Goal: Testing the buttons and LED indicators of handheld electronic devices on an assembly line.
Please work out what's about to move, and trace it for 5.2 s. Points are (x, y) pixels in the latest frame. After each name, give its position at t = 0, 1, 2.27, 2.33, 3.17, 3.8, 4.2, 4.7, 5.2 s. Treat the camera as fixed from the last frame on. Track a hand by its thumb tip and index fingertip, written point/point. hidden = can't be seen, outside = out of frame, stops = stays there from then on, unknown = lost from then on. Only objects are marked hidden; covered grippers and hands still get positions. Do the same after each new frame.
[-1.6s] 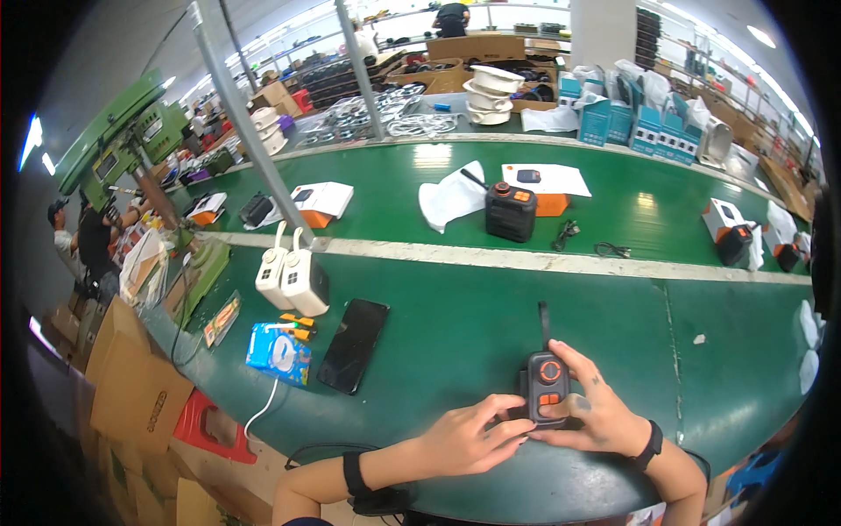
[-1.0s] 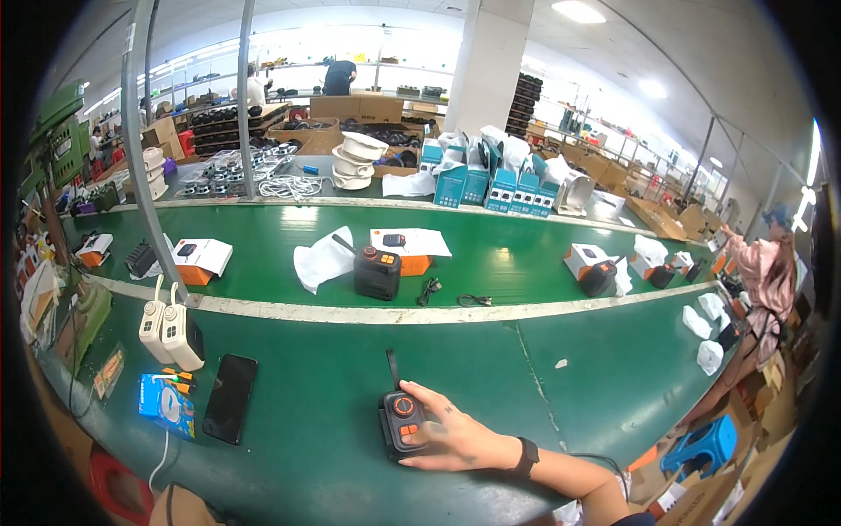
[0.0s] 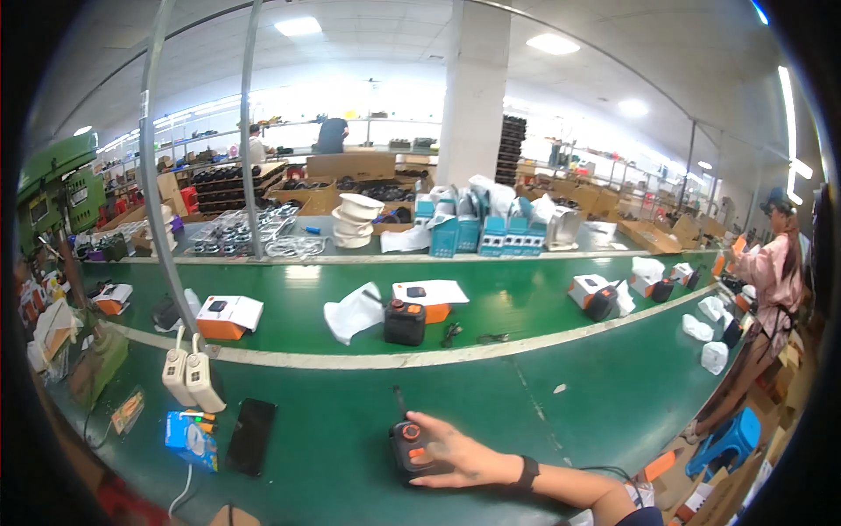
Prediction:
black portable speaker with orange buttons: (414, 448) (417, 448) (411, 446) (410, 446) (413, 448) (421, 446) (434, 446) (427, 446) (431, 462)
black portable speaker with orange buttons: (167, 316) (167, 316) (167, 316) (167, 316) (167, 316) (167, 316) (167, 316) (167, 316) (239, 316)
left hand: (294, 464)/(254, 415) (286, 469)/(250, 402) (246, 479)/(220, 388) (245, 479)/(219, 385) unknown
right hand: (419, 482)/(425, 459) (424, 482)/(423, 460) (417, 484)/(422, 463) (418, 485)/(421, 463) (423, 483)/(421, 462) (428, 482)/(428, 457) (439, 481)/(436, 449) (433, 483)/(436, 451) (438, 493)/(448, 473)

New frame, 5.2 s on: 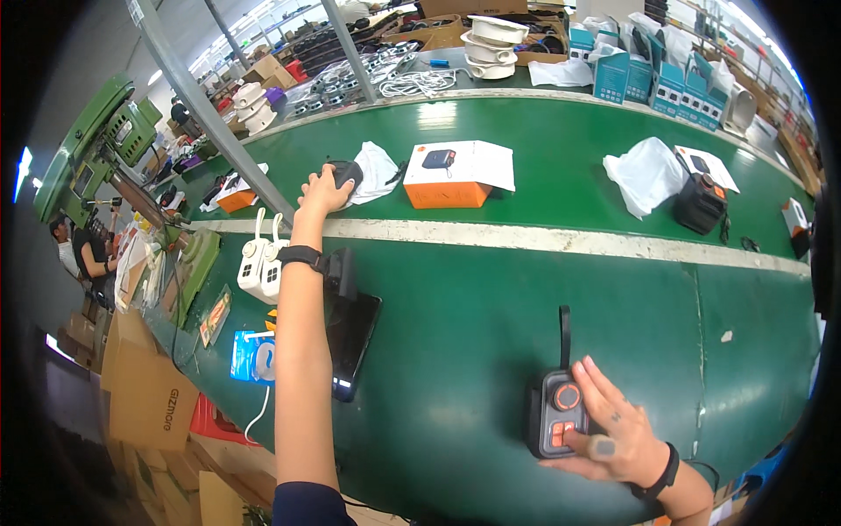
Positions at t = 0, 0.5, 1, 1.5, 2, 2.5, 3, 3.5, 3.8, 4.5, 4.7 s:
black portable speaker with orange buttons: (560, 416) (559, 416) (560, 442) (557, 458) (556, 430) (556, 428) (555, 431) (554, 428) (553, 430) (525, 457) (519, 465)
black portable speaker with orange buttons: (342, 178) (354, 160) (456, 274) (490, 384) (493, 394) (494, 393) (493, 394) (493, 393) (494, 394) (316, 449) (186, 389)
left hand: (352, 188)/(330, 167) (366, 181)/(358, 141) (441, 261)/(443, 190) (473, 425)/(476, 379) (472, 443)/(493, 428) (471, 440)/(490, 427) (473, 440)/(490, 425) (472, 438)/(496, 415) (474, 439)/(501, 414) (354, 471)/(309, 462) (227, 403)/(153, 397)
right hand: (550, 459)/(573, 441) (548, 462)/(568, 440) (544, 449)/(568, 416) (542, 447)/(564, 412) (541, 452)/(558, 430) (543, 451)/(561, 429) (541, 451)/(561, 429) (542, 451)/(559, 429) (544, 449)/(560, 428) (549, 439)/(573, 419) (550, 438)/(574, 418)

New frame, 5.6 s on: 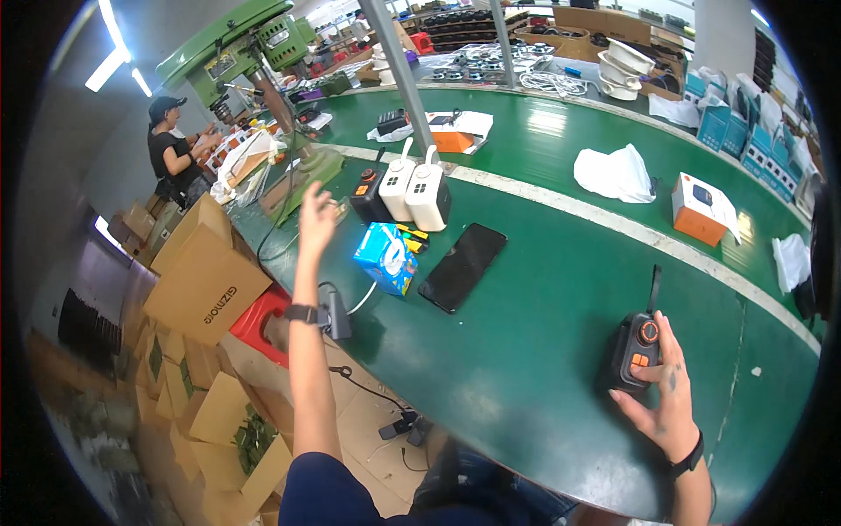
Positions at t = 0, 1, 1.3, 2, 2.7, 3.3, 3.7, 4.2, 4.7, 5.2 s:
black portable speaker with orange buttons: (637, 354) (652, 355) (750, 267) (736, 252) stops
right hand: (615, 398)/(643, 374) (613, 394)/(650, 320) (709, 268)/(742, 239) (686, 263)/(712, 223) (636, 318)/(656, 274) (634, 318)/(651, 274) (640, 303)/(652, 264) (627, 317)/(637, 280) (622, 318)/(633, 282) (598, 310)/(609, 274)

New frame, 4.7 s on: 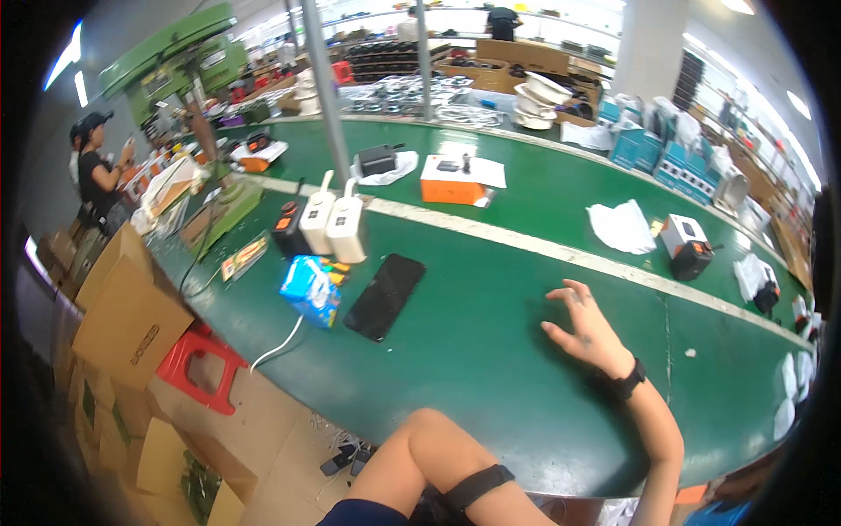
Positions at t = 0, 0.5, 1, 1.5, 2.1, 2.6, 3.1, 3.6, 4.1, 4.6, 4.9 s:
black portable speaker with orange buttons: (377, 160) (377, 160) (377, 160) (397, 169) (409, 130) (533, 233) (551, 300) (541, 300) stops
right hand: (547, 329)/(552, 296) (522, 326)/(528, 292) (525, 340)/(533, 309) (534, 368)/(541, 334) (532, 365)/(542, 329) (535, 337)/(577, 280) (537, 337)/(568, 275) (535, 341)/(556, 274) stops

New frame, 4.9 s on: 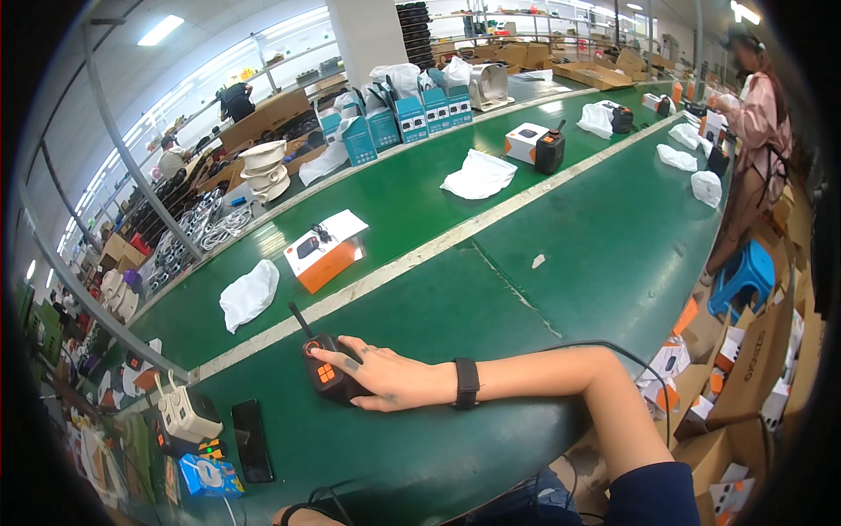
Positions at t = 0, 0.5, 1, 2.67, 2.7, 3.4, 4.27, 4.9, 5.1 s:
black portable speaker with orange buttons: (334, 367) (335, 365) (333, 367) (339, 381) (339, 381) (321, 374) (316, 374) (317, 379) (319, 384)
black portable speaker with orange buttons: (119, 370) (119, 370) (119, 370) (145, 341) (147, 342) (195, 338) (236, 417) (245, 411) (253, 411)
right hand: (362, 400)/(316, 345) (364, 398)/(318, 342) (365, 398)/(323, 344) (375, 419)/(353, 393) (374, 420)/(351, 395) (346, 409)/(339, 381) (346, 406)/(333, 378) (347, 414)/(333, 383) (348, 420)/(331, 390)

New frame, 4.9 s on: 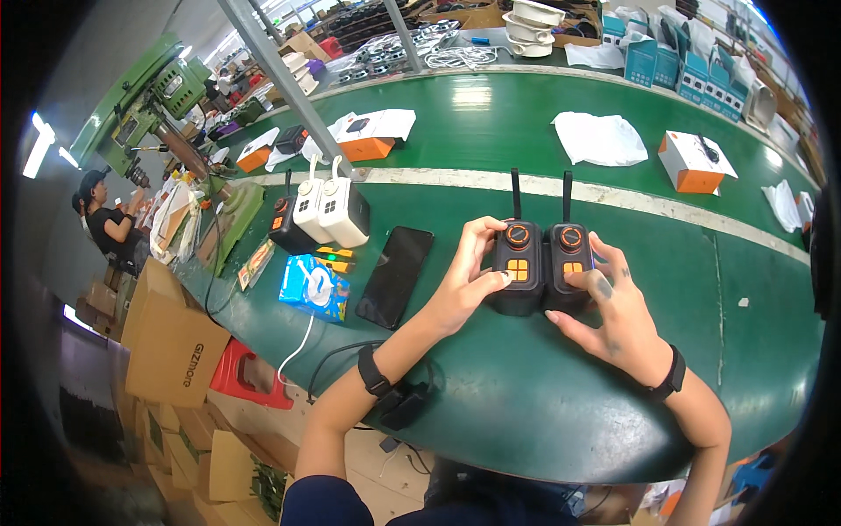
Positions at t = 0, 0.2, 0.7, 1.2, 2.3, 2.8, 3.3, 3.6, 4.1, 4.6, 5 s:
left hand: (507, 281)/(504, 224) (503, 285)/(504, 233) (503, 287)/(504, 236) (503, 285)/(502, 234) (503, 277)/(499, 239) (519, 279)/(516, 240) (518, 289)/(518, 235) stops
right hand: (556, 318)/(570, 278) (555, 326)/(567, 285) (555, 327)/(568, 287) (557, 323)/(568, 280) (555, 322)/(572, 276) (558, 320)/(574, 272) (557, 321)/(569, 278) (556, 324)/(561, 293) stops

